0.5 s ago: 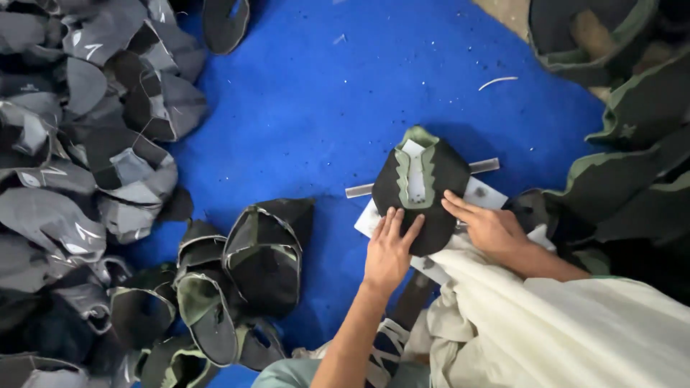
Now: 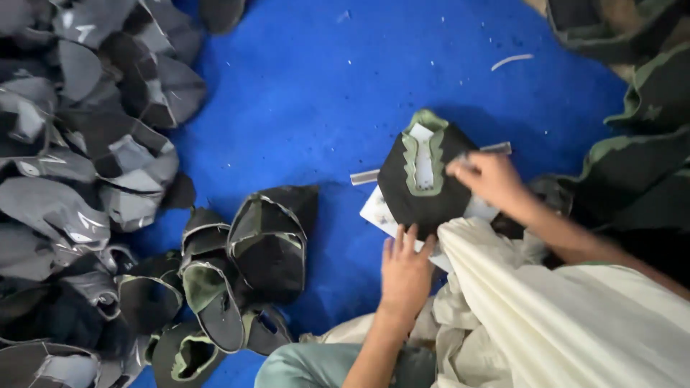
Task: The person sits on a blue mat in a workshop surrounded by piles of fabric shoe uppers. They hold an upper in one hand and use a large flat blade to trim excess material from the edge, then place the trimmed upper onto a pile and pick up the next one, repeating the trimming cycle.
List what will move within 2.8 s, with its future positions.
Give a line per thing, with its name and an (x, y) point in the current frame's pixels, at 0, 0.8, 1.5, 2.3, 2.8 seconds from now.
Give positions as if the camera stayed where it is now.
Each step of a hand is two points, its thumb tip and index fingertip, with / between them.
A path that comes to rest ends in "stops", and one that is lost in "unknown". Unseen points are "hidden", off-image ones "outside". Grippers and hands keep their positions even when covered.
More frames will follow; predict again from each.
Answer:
flat metal blade with wrapped handle: (392, 289) (365, 261) (370, 246) (318, 340) (324, 246)
small metal hole punch: (464, 162) (430, 176) (429, 156) (431, 147) (434, 126)
left hand: (423, 266)/(422, 236) (408, 328)/(370, 291) (417, 288)/(392, 277) (417, 271)/(392, 267) (421, 259)/(387, 247)
right hand: (455, 177)/(450, 169) (429, 182)/(418, 177) (427, 163)/(422, 166) (431, 155)/(421, 154) (427, 129)/(422, 130)

